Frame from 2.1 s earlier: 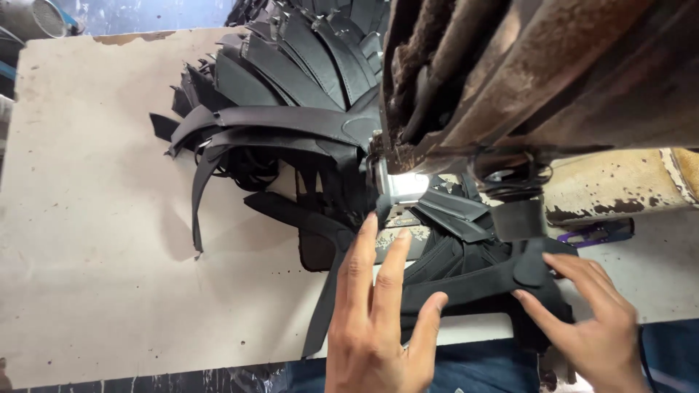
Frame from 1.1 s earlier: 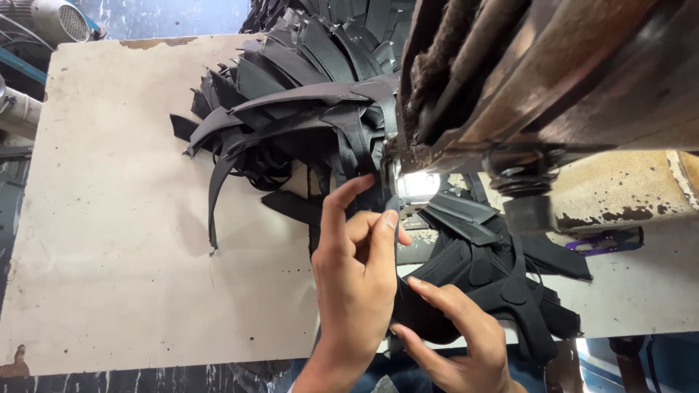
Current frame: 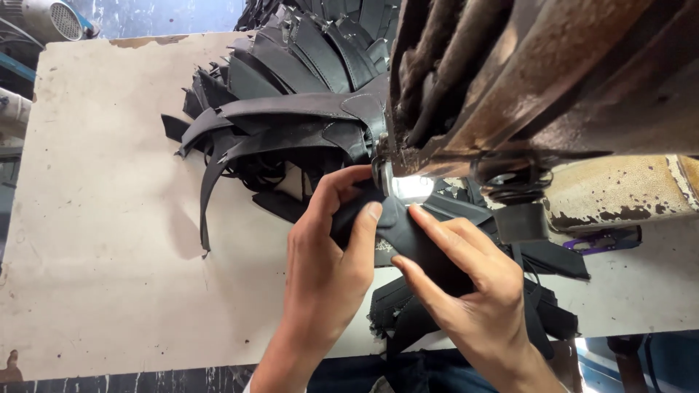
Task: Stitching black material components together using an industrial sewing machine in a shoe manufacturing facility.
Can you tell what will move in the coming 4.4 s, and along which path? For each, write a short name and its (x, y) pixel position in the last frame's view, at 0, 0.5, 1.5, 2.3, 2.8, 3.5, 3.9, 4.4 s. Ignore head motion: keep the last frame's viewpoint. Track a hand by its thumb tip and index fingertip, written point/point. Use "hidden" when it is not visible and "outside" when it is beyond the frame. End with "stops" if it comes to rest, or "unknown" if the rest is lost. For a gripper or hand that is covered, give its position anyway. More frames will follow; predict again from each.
black Y-shaped sandal strap: (390, 218) (392, 203) (380, 204) (347, 158) (352, 144) (367, 145) stops
black Y-shaped sandal strap: (511, 291) (511, 291) (511, 291) (511, 291) (511, 291) (511, 291) (495, 276) (490, 267)
stack of black sandal straps: (502, 262) (502, 262) (502, 262) (502, 262) (502, 262) (502, 262) (503, 248) (511, 243)
left hand: (372, 214)/(372, 174) (368, 182)/(379, 171) (357, 189)/(366, 176) (372, 220)/(361, 184) (381, 210)/(364, 172) (453, 304)/(436, 259) (464, 313)/(468, 252) (485, 305)/(451, 250)
right hand: (400, 266)/(411, 208) (400, 235)/(409, 183) (405, 249)/(409, 200) (423, 223)/(410, 190) (430, 254)/(395, 203) (502, 306)/(551, 246) (496, 308)/(521, 228) (486, 299)/(508, 234)

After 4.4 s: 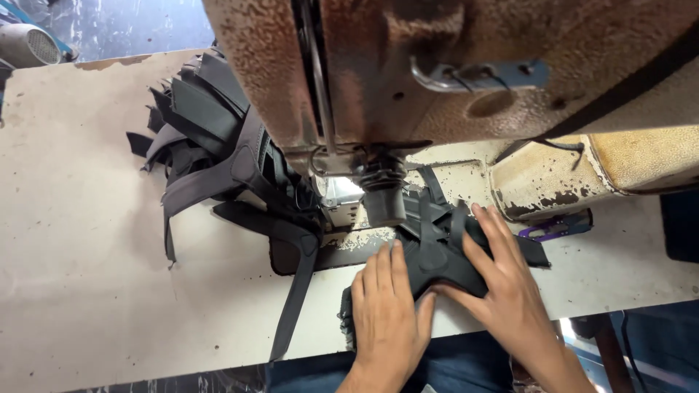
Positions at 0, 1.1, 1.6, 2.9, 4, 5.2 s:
black Y-shaped sandal strap: (434, 260) (417, 302) (358, 317) (319, 225) (326, 201) (294, 164)
stack of black sandal straps: (437, 235) (449, 251) stops
left hand: (434, 296)/(396, 246) (362, 293)/(381, 284) (331, 254)/(321, 208) (295, 227)/(299, 197) (304, 215)/(301, 191) (305, 222)/(299, 192)
right hand: (437, 291)/(452, 228) (440, 334)/(441, 287) (363, 348)/(376, 297) (331, 272)/(334, 218) (330, 257)/(333, 203) (354, 205)/(352, 184)

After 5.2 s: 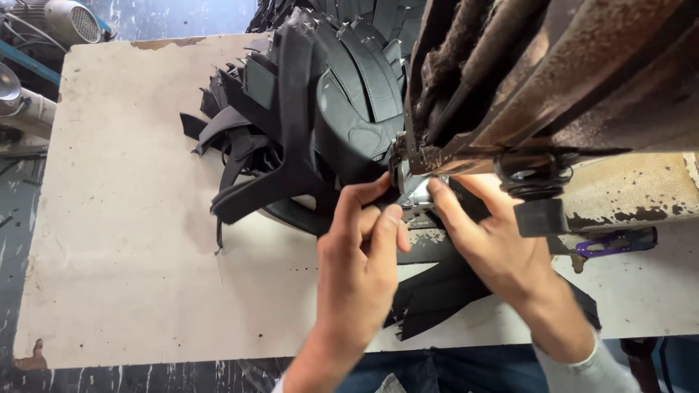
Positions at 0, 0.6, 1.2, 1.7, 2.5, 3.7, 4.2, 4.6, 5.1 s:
black Y-shaped sandal strap: (369, 151) (368, 141) (390, 106) (384, 90) (384, 90) (384, 90) (384, 90) (384, 90) hidden
black Y-shaped sandal strap: (539, 273) (539, 273) (539, 273) (471, 328) (406, 260) (400, 196) (395, 204) (398, 201) (382, 163)
left hand: (393, 214)/(389, 182) (403, 221)/(390, 180) (453, 289)/(433, 231) (474, 285)/(468, 273) (400, 253)/(387, 211) (374, 195)/(387, 172) (382, 212)/(379, 188) (372, 187)/(385, 177) (373, 202)/(386, 179)
right hand: (436, 200)/(437, 178) (455, 251)/(418, 199) (503, 305)/(541, 240) (456, 353)/(470, 307) (422, 316)/(432, 256) (422, 227)/(425, 176) (415, 254)/(410, 209) (402, 253)/(413, 199) (435, 211)/(428, 175)

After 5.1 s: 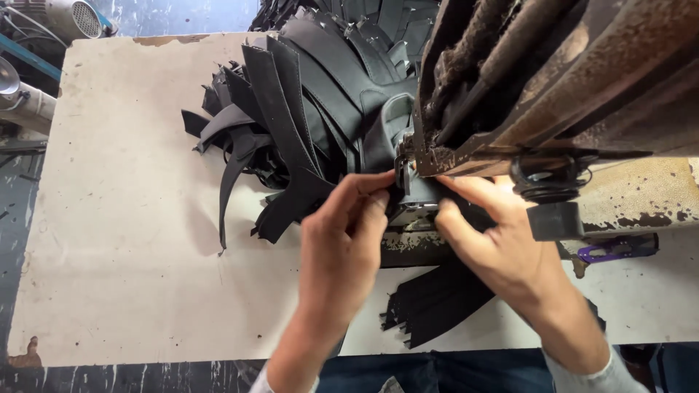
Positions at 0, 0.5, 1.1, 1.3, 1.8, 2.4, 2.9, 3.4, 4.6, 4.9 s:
black Y-shaped sandal strap: (393, 164) (375, 154) (396, 122) (395, 99) (402, 99) (402, 99) hidden hidden hidden hidden
black Y-shaped sandal strap: hidden hidden (513, 266) (520, 259) (469, 320) (422, 301) (417, 255) (417, 209) (407, 204) (414, 199)
left hand: (383, 203)/(397, 180) (406, 223)/(391, 183) (448, 279)/(433, 236) (453, 285)/(440, 239) (475, 294)/(469, 308) (407, 231)/(395, 178) (404, 258)/(404, 228) (396, 206)/(400, 177) (386, 201)/(384, 177) (385, 187)/(398, 177)
right hand: (446, 214)/(439, 177) (493, 229)/(498, 190) (517, 295)/(524, 258) (522, 283)/(532, 256) (468, 333)/(473, 309) (418, 337)/(434, 284) (431, 319)/(445, 252) (423, 267)/(439, 206) (433, 254)/(422, 210) (417, 252)/(432, 194)

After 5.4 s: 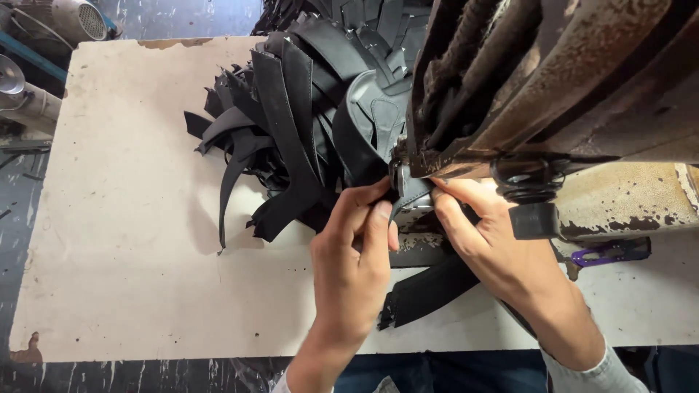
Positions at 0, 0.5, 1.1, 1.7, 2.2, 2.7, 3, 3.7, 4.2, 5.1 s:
black Y-shaped sandal strap: (391, 175) (378, 161) (398, 126) (390, 103) (390, 103) (390, 103) (390, 103) (390, 103) (390, 103) hidden
black Y-shaped sandal strap: (485, 256) (485, 256) (521, 281) (425, 312) (398, 283) (402, 245) (396, 216) (402, 196) (390, 193) (399, 180)
left hand: (385, 210)/(394, 190) (395, 214)/(383, 185) (449, 286)/(434, 247) (420, 270)/(420, 243) (394, 229)/(390, 214) (391, 254)/(392, 225) (379, 221)/(383, 198) (373, 186)/(389, 171) (378, 196)/(379, 178) (367, 181)/(385, 169)
right hand: (441, 205)/(432, 184) (489, 233)/(492, 211) (519, 309)/(537, 264) (414, 342)/(422, 297) (399, 323)/(412, 267) (410, 300)/(421, 239) (407, 273)/(419, 214) (404, 236)/(415, 187) (415, 223)/(417, 193) (423, 220)/(417, 172)

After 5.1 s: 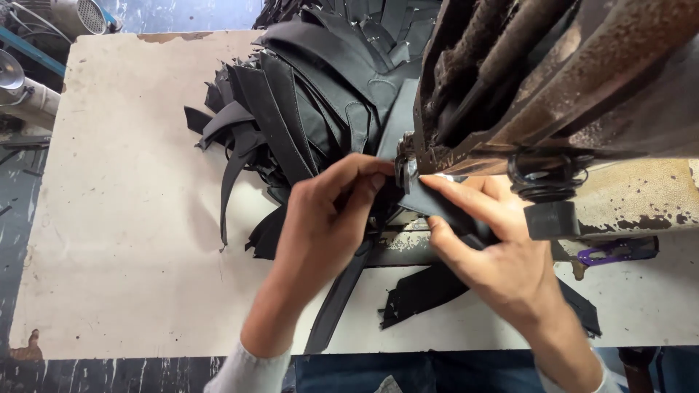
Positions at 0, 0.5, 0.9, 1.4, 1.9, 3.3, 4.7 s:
black Y-shaped sandal strap: (410, 188) (390, 183) (383, 159) (400, 124) (402, 86) stops
black Y-shaped sandal strap: hidden hidden hidden (503, 252) (478, 322) (409, 215) (410, 204)
left hand: (376, 188)/(394, 176) (393, 222)/(388, 185) (400, 220)/(386, 180) (465, 300)/(435, 231) (461, 296)/(463, 296) (389, 214)/(396, 185) (390, 203)/(389, 191)
right hand: (433, 229)/(427, 178) (433, 231)/(423, 196) (444, 249)/(413, 203) (488, 279)/(508, 232) (481, 363)/(509, 318) (410, 271)/(426, 211) (427, 269)/(423, 222)

